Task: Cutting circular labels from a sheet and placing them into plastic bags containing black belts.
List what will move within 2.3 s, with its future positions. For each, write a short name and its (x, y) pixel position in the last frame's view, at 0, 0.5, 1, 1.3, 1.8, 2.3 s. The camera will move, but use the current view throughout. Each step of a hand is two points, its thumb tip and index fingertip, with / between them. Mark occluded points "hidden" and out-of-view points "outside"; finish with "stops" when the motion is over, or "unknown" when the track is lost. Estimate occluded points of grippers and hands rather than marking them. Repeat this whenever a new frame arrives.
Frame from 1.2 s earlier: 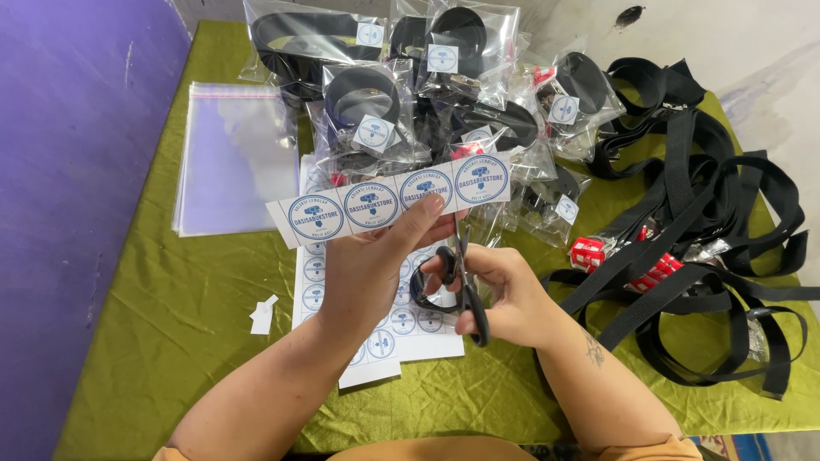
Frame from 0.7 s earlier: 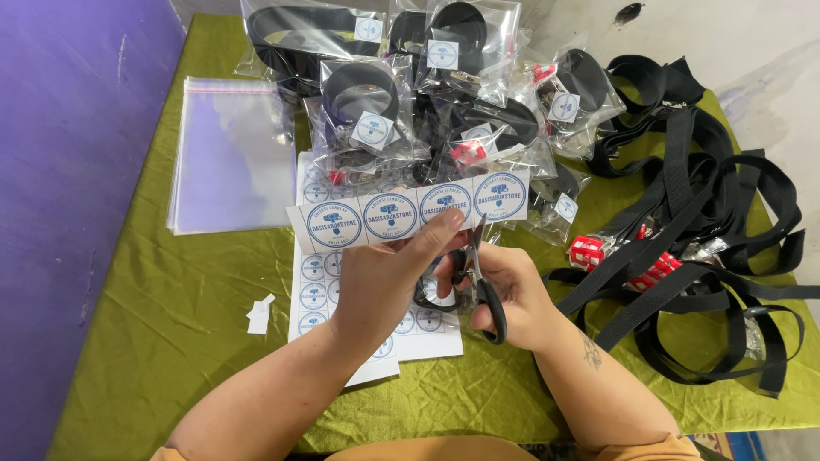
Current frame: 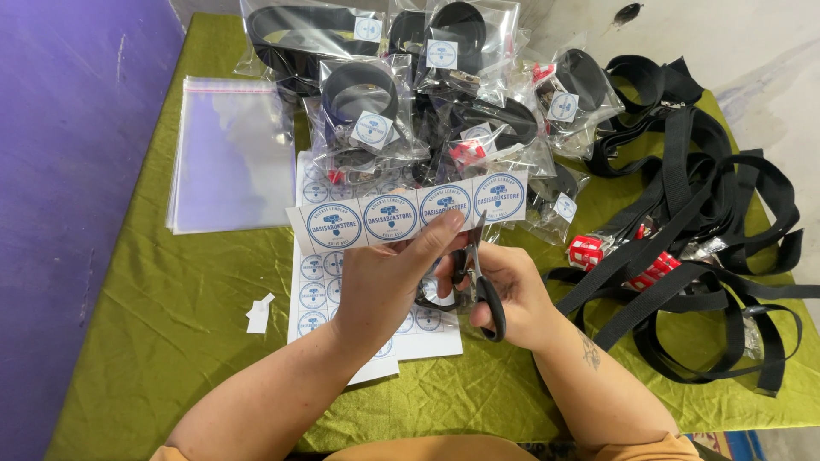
right hand: (476, 330)/(441, 279) (476, 330)/(442, 281) (473, 329)/(442, 281) (466, 323)/(442, 286) (457, 312)/(442, 286) (463, 304)/(447, 287)

